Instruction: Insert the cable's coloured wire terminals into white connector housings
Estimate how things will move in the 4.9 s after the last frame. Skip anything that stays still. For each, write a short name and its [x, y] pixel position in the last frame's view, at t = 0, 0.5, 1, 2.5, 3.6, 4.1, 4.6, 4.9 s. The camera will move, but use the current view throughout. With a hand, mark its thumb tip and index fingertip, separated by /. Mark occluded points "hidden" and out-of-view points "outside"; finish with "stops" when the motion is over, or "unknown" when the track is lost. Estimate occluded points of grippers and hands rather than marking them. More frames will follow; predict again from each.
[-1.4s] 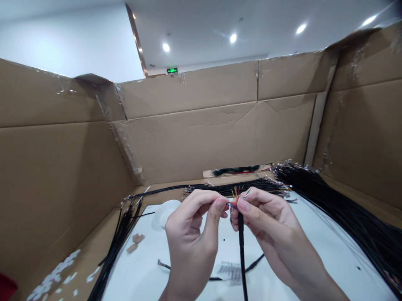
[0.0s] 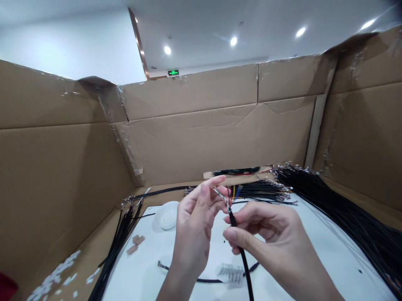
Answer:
black cable with coloured wire ends: [242, 253] [240, 252] [253, 254] [263, 249] [274, 272] [272, 269] [260, 280] [263, 287]
left hand: [209, 181]/[224, 178] [239, 208]/[234, 207] [250, 211]/[247, 215] [244, 219]/[245, 231] [249, 243]/[267, 236] [217, 218]/[205, 173] [177, 204]/[174, 206] [177, 216]/[174, 216]
right hand: [217, 242]/[227, 234] [234, 219]/[235, 211] [248, 205]/[248, 214] [265, 198]/[249, 201] [247, 208]/[250, 228] [241, 214]/[251, 230] [223, 245]/[233, 249] [226, 252]/[238, 267]

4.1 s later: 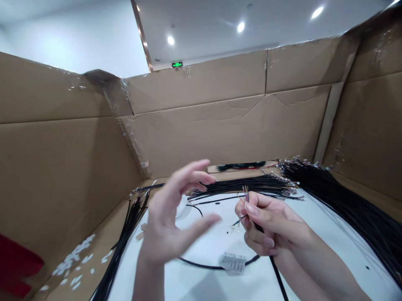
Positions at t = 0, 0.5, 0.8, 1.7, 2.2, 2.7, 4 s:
black cable with coloured wire ends: [272, 259] [260, 269] [262, 276] [269, 275] [257, 255] [251, 245] hidden
small white connector housing: hidden hidden hidden hidden [191, 190] [223, 223] [223, 224]
left hand: [218, 209]/[207, 164] [181, 196]/[179, 197] [181, 207]/[179, 207] [176, 188]/[174, 190] [194, 182]/[185, 180] [228, 212]/[217, 195] [231, 226]/[220, 214]
right hand: [243, 206]/[252, 222] [223, 234]/[234, 239] [226, 242]/[239, 255] [227, 245]/[244, 253] [224, 222]/[234, 236] [233, 224]/[244, 246] unknown

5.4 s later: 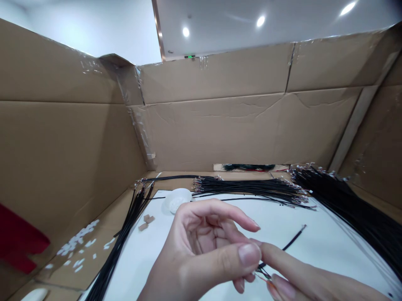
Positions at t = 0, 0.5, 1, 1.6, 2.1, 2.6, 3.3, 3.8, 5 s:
black cable with coloured wire ends: hidden hidden hidden [284, 270] [268, 260] [269, 281] [276, 272] [282, 272] [278, 278]
small white connector housing: hidden hidden hidden [240, 215] [236, 204] [234, 204] [250, 216] [259, 210] [252, 216]
left hand: [264, 251]/[253, 229] [265, 250]/[254, 240] [268, 248]/[238, 261] [241, 211]/[231, 235] [241, 203]/[225, 216] [240, 202]/[226, 216] [244, 213]/[252, 227] [262, 213]/[258, 194] [259, 214]/[254, 203]

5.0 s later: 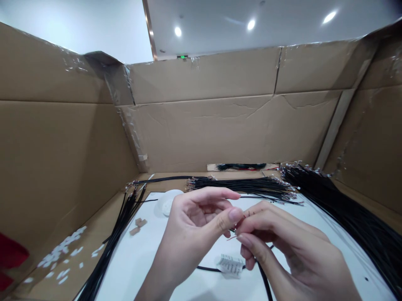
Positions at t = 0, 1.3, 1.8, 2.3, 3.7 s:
black cable with coloured wire ends: [262, 272] [256, 248] [275, 266] [271, 263] [265, 255]
small white connector housing: [239, 214] hidden hidden hidden [245, 224]
left hand: [246, 212]/[241, 201] [257, 216]/[248, 206] [263, 222]/[262, 212] [252, 222]/[259, 206] [250, 223]/[249, 218]

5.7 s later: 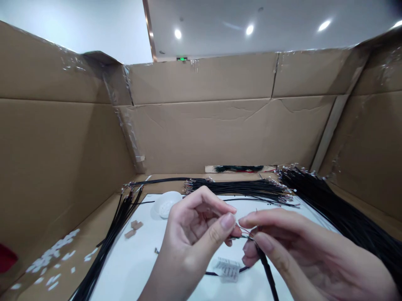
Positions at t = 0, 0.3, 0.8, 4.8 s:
black cable with coloured wire ends: [267, 268] [256, 256] [243, 244] outside
left hand: [240, 217]/[234, 221] [239, 205]/[246, 200] [226, 186]/[227, 190] [215, 183]/[210, 187]

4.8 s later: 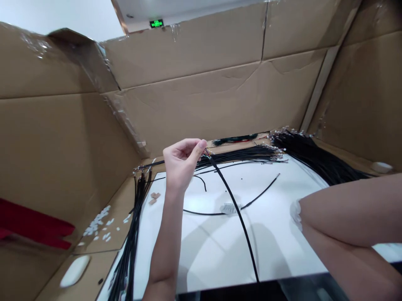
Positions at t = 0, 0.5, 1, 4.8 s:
left hand: [208, 140]/[205, 145] [214, 142]/[211, 147] [215, 144]/[214, 148] [214, 140]/[213, 143]

